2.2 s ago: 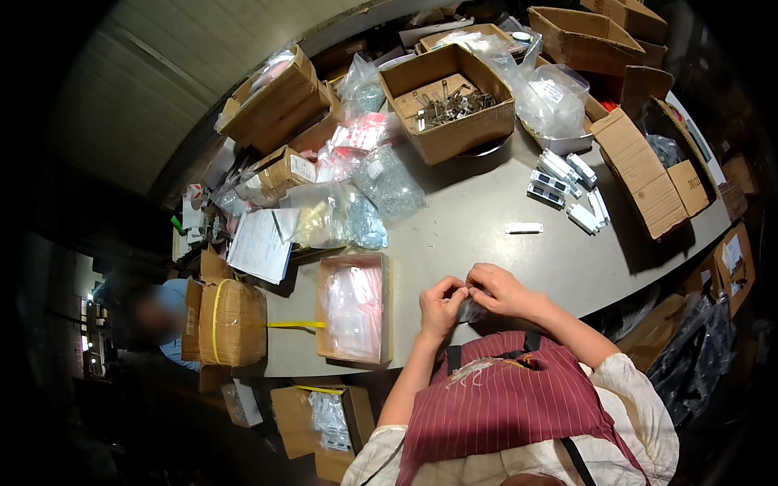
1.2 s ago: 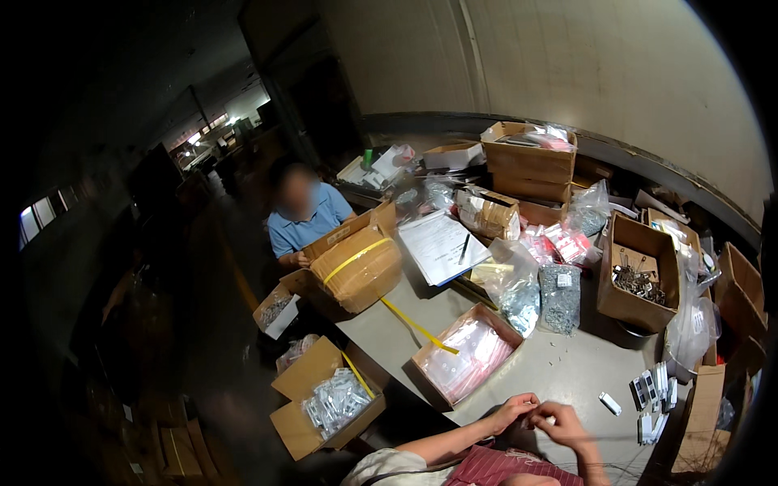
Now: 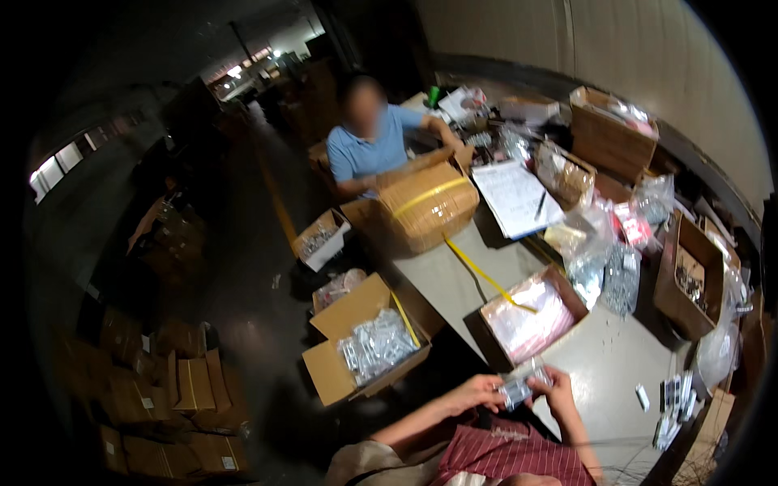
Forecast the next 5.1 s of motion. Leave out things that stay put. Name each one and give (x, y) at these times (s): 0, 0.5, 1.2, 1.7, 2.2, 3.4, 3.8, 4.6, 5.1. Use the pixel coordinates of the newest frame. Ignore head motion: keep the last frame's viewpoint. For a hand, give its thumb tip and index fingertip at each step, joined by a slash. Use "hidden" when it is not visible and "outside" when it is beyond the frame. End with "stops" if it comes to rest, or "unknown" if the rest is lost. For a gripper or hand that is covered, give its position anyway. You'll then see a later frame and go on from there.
clear bag of white catches: (521, 384) (481, 357) (407, 306) (390, 300) (369, 289) hidden hidden hidden hidden
small clear zip bag: hidden hidden hidden hidden hidden hidden hidden (536, 329) (573, 402)
left hand: (505, 394)/(510, 391) (465, 351)/(469, 354) (410, 320)/(406, 315) (392, 317)/(387, 304) (368, 303)/(373, 295) (369, 325)/(375, 302) (495, 330)/(506, 327) (543, 328)/(539, 330) (580, 380)/(586, 367)
right hand: (528, 381)/(527, 380) (484, 365)/(490, 363) (538, 320)/(538, 312) (543, 336)/(542, 310) (539, 340)/(538, 312) (539, 339)/(538, 327) (528, 335)/(533, 330) (560, 363)/(574, 338) (583, 389)/(578, 388)

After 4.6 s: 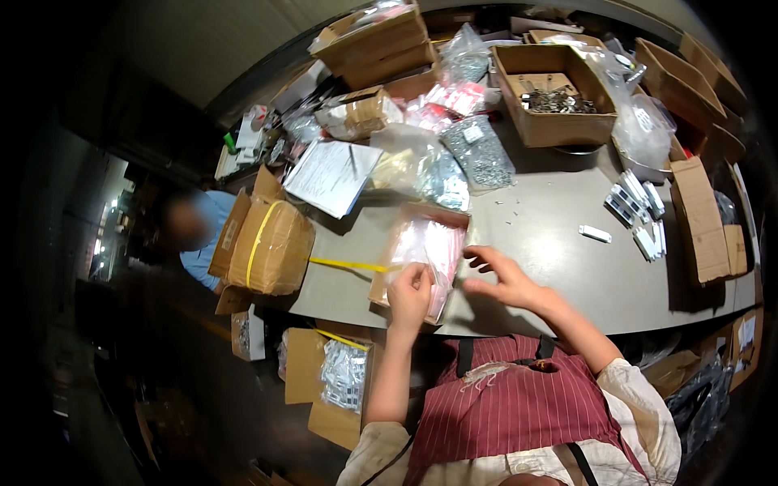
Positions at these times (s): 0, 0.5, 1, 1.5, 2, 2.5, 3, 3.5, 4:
small clear zip bag: (425, 275) (519, 306) (534, 296) (527, 274) (499, 268) (501, 269) (498, 265) (511, 264) (540, 266)
few small screws: (509, 217) (509, 217) (509, 217) (509, 217) (509, 217) (503, 203) (507, 224) (549, 251) (558, 247)
left hand: (429, 269)/(430, 272) (506, 283)/(502, 267) (522, 273)/(518, 273) (531, 278)/(525, 268) (502, 269)/(503, 256) (506, 266)/(504, 254) (505, 264)/(504, 251) (513, 262)/(515, 251) (546, 267)/(546, 256)
right hand: (469, 288)/(468, 252) (518, 287)/(514, 288) (544, 300)/(541, 303) (559, 283)/(546, 268) (530, 248)/(522, 234) (519, 219)/(506, 206) (517, 233)/(508, 225) (557, 266)/(554, 259) (561, 255)/(559, 251)

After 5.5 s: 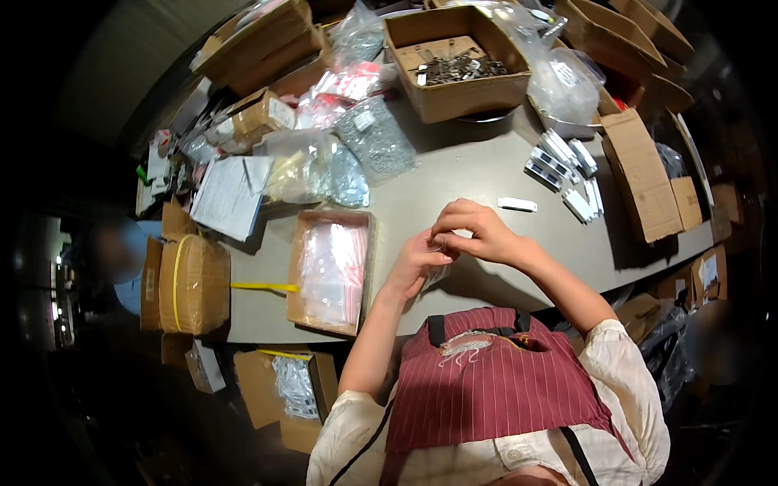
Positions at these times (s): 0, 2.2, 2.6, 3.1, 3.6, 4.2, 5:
small clear zip bag: (436, 265) (436, 254) (440, 260) (446, 258) (476, 259) (480, 269) (483, 276)
white rectangular catch: (518, 204) (514, 243) (513, 242) (513, 243) (496, 258) (488, 271) (476, 261)
left hand: (448, 254)/(452, 233) (422, 234)/(438, 220) (425, 236)/(440, 219) (450, 241)/(453, 221) (474, 265)/(473, 247) (471, 272)/(476, 253) (492, 282)/(501, 272)
right hand: (447, 230)/(445, 225) (520, 260)/(523, 243) (521, 259)/(519, 242) (523, 258)/(520, 241) (510, 266)/(501, 249) (503, 277)/(493, 262) (492, 255)/(480, 236)

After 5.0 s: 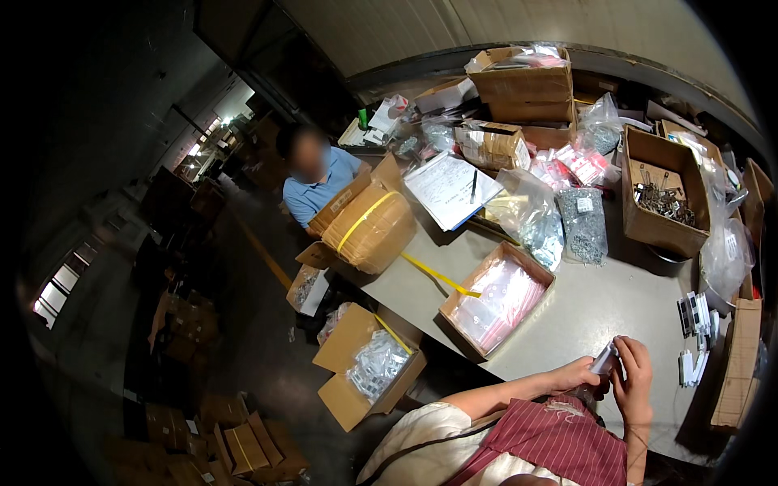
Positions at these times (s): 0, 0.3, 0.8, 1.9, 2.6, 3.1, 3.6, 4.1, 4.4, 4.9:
small clear zip bag: (598, 374) (595, 371) (594, 369) (597, 368) (595, 372) (544, 370) (372, 352) (374, 359) (366, 361) hidden
white rectangular catch: (603, 358) (596, 364) (594, 368) hidden hidden (544, 370) (372, 352) (374, 359) (366, 361) hidden
left hand: (598, 385)/(609, 382) (598, 377)/(609, 367) (593, 383)/(599, 376) (596, 359)/(595, 355) (591, 354)/(589, 353) (547, 343)/(553, 345) (347, 327)/(348, 329) (348, 346)/(350, 346) (340, 354)/(345, 352) (313, 429)/(323, 431)
right hand: (616, 361)/(619, 341) (601, 374)/(602, 357) (599, 376)/(603, 369) (602, 367)/(604, 365) (607, 382)/(611, 381) (556, 382)/(555, 382) (560, 358)/(560, 358) (483, 372)/(486, 370) (499, 371)/(502, 371) (531, 358)/(529, 361)

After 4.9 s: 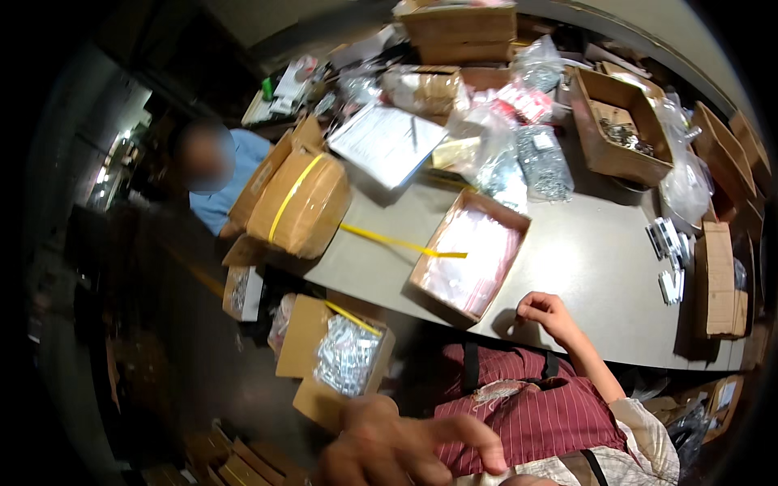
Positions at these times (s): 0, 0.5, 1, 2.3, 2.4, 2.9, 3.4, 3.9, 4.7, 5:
small clear zip bag: hidden hidden hidden hidden hidden hidden (482, 244) (511, 254) (559, 310) (559, 309)
left hand: outside outside outside (509, 256)/(496, 256) (497, 249)/(482, 242) (473, 252)/(468, 250) (485, 250)/(481, 241) (508, 264)/(516, 243) (555, 287)/(559, 277) (556, 288)/(555, 282)
right hand: (522, 310)/(521, 313) (570, 304)/(568, 310) (572, 293)/(573, 298) (569, 284)/(572, 287) (570, 284)/(571, 286) (572, 283)/(573, 286) (573, 281)/(574, 284) (575, 281)/(575, 283) (566, 302)/(564, 300) (567, 302)/(565, 302)

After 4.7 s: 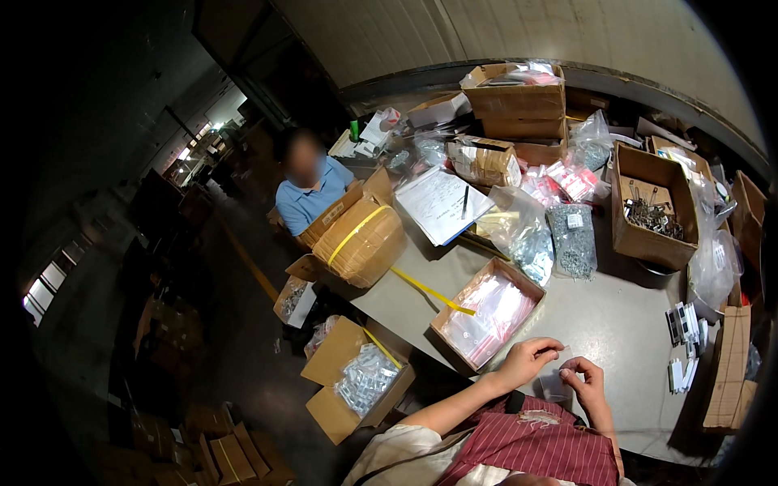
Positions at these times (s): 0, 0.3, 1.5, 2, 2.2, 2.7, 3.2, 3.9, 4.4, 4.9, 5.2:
small clear zip bag: (554, 378) (555, 377) (562, 368) (551, 368) (552, 368) (537, 358) (535, 359) (535, 354) (539, 352) (545, 351) (548, 354)
left hand: (554, 356)/(561, 348) (554, 357)/(556, 351) (555, 372)/(554, 356) (545, 371)/(557, 354) (547, 369)/(559, 352) (535, 360)/(540, 354) (533, 358)/(538, 354) (534, 355)/(539, 351) (537, 356)/(542, 350) stops
right hand: (564, 372)/(564, 371) (565, 373)/(564, 372) (562, 390)/(563, 368) (552, 405)/(543, 376) (549, 403)/(542, 378) (609, 471)/(622, 450) outside/(618, 476) unknown

